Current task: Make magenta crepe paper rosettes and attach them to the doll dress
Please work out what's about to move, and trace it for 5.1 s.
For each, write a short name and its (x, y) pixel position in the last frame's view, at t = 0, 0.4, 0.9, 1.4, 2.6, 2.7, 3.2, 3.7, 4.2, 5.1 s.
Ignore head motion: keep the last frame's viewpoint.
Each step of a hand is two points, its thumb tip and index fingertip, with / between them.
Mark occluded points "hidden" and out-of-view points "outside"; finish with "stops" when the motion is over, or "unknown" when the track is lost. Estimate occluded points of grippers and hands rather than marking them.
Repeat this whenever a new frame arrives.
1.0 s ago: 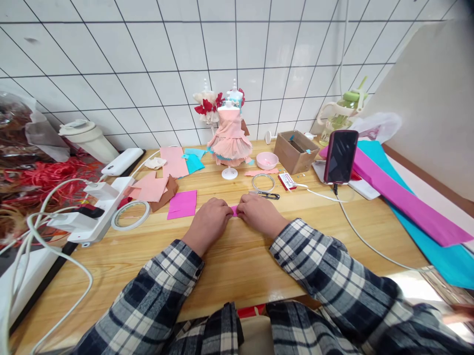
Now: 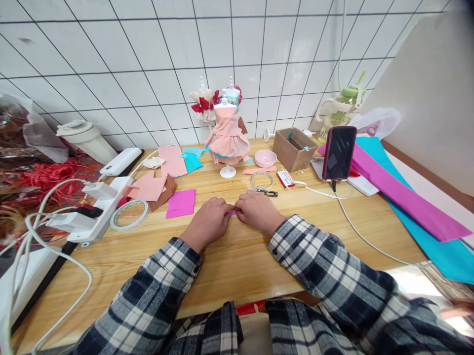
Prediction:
magenta crepe paper rosette: (232, 211) (230, 210) (227, 211) (231, 205) (230, 200) (230, 200) (231, 201) (234, 204) (227, 192) (238, 198)
black-handled thread snips: (267, 192) (267, 192) (267, 192) (267, 192) (267, 192) (267, 192) (267, 192) (257, 187) (258, 189) (260, 193)
left hand: (231, 213)/(233, 213) (234, 212)/(235, 210) (232, 212)/(232, 209) (224, 206)/(227, 207) (224, 204)/(226, 204) (224, 204)/(226, 204) (226, 205)/(227, 205) (229, 208)/(231, 208) (224, 199)/(223, 199) (232, 205)/(234, 204)
right hand: (238, 210)/(240, 212) (235, 210)/(238, 209) (236, 209)/(238, 210) (235, 204)/(235, 189) (273, 185)/(266, 184) (271, 189)/(266, 189) (269, 191)/(268, 191) (268, 188)/(269, 189) (240, 204)/(239, 203) (234, 203)/(238, 207)

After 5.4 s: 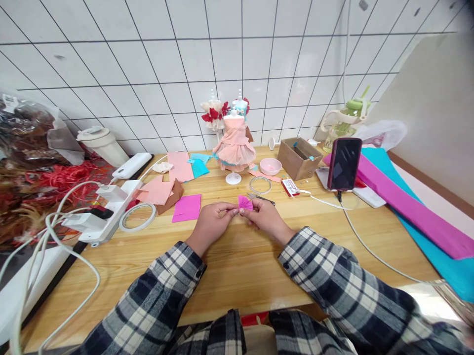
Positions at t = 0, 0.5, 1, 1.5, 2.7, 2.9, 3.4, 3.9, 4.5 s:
magenta crepe paper rosette: (244, 204) (239, 201) (251, 225) (253, 228) (252, 231) (251, 223) (249, 217) (252, 222) (246, 220)
left hand: (237, 210)/(239, 210) (233, 206)/(234, 207) (238, 221)/(246, 222) (236, 224)/(248, 225) (244, 227)/(245, 228) (243, 223)/(242, 224) (242, 219)/(241, 221) stops
right hand: (239, 211)/(245, 213) (238, 214)/(239, 206) (246, 216)/(246, 218) (249, 218)/(247, 221) (247, 223)/(246, 223) (248, 206)/(245, 198) (244, 215)/(244, 209) (247, 217)/(243, 209) (244, 217)/(243, 216)

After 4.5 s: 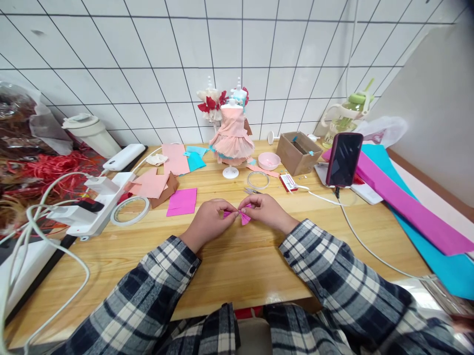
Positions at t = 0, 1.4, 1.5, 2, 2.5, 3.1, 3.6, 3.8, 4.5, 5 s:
magenta crepe paper rosette: (243, 215) (237, 212) (234, 214) (234, 204) (238, 210) (243, 201) (240, 209) (239, 208) (233, 207) (236, 210)
left hand: (237, 213)/(237, 215) (239, 214)/(236, 218) (237, 211)/(234, 216) (233, 207)/(234, 208) (237, 214)/(239, 215) (237, 207)/(236, 211) (239, 210)/(238, 214) (239, 210)/(237, 212) (234, 204)/(234, 200) (243, 216)/(239, 219)
right hand: (241, 212)/(239, 211) (244, 211)/(240, 213) (246, 211)/(238, 212) (240, 207)/(241, 180) (237, 215)/(238, 210) (239, 210)/(239, 190) (242, 211)/(239, 209) (242, 209)/(238, 205) (236, 207)/(242, 206) (239, 208)/(235, 194)

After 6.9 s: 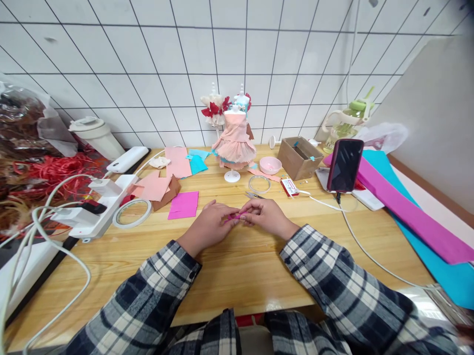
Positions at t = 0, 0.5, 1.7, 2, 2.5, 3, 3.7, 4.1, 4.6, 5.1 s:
magenta crepe paper rosette: (236, 215) (234, 211) (228, 201) (229, 203) (228, 204) (227, 201) (229, 206) (226, 207) (231, 219) (230, 222)
black-handled thread snips: (256, 196) (252, 196) (235, 207) (236, 207) (235, 207) (234, 207) (237, 207) (237, 201) (266, 199) (266, 199)
left hand: (240, 222)/(242, 216) (235, 213)/(238, 215) (229, 203)/(231, 206) (231, 204)/(233, 204) (230, 204)/(233, 204) (228, 203)/(230, 203) (231, 208)/(234, 210) (231, 206)/(234, 207) (237, 215)/(231, 194) (235, 210)/(232, 207)
right hand: (239, 218)/(241, 216) (254, 199)/(254, 201) (237, 207)/(236, 214) (237, 206)/(238, 215) (236, 205)/(237, 215) (237, 205)/(238, 216) (236, 204)/(238, 216) (240, 200)/(243, 211) (240, 205)/(236, 201) (238, 210)/(239, 212)

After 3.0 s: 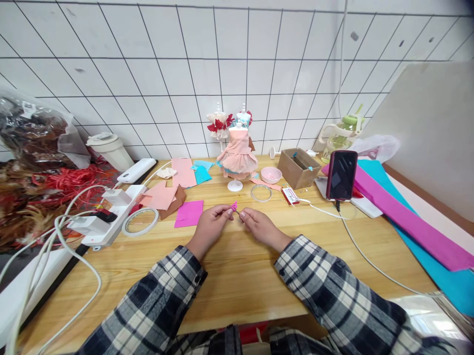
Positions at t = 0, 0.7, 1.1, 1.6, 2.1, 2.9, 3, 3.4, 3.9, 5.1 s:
magenta crepe paper rosette: (232, 209) (233, 214) (231, 215) (235, 227) (235, 229) (241, 222) (240, 227) (240, 235) (241, 234) (242, 231)
black-handled thread snips: (239, 214) (242, 213) (242, 209) (268, 206) stops
left hand: (233, 211)/(235, 211) (235, 216)/(239, 217) (236, 214)/(238, 214) (241, 222)/(235, 202) (240, 217)/(236, 215) (236, 217)/(234, 215) (235, 221)/(234, 219) (237, 233)/(239, 227) (236, 232)/(237, 231) (236, 228)/(235, 229)
right hand: (241, 213)/(242, 223) (240, 212)/(242, 223) (244, 208)/(246, 219) (244, 213)/(240, 209) (242, 217)/(243, 220) (251, 217)/(247, 212) (250, 217)/(248, 210) (245, 232)/(246, 228) (248, 229)/(247, 227) (247, 228)/(243, 230)

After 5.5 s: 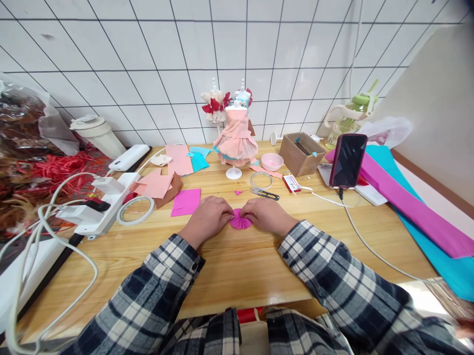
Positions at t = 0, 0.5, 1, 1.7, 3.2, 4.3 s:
magenta crepe paper rosette: (240, 220) (240, 204) (239, 204) (233, 203) (241, 202) (236, 207)
left hand: (233, 216)/(233, 216) (233, 209)/(234, 210) (232, 199)/(237, 202) (237, 206)/(241, 202) (241, 208)/(235, 204) (239, 205)/(237, 201)
right hand: (245, 216)/(240, 218) (260, 207)/(243, 198) (242, 204)/(242, 201) (238, 204)/(240, 205) (241, 202)/(243, 198) (237, 209)/(238, 205)

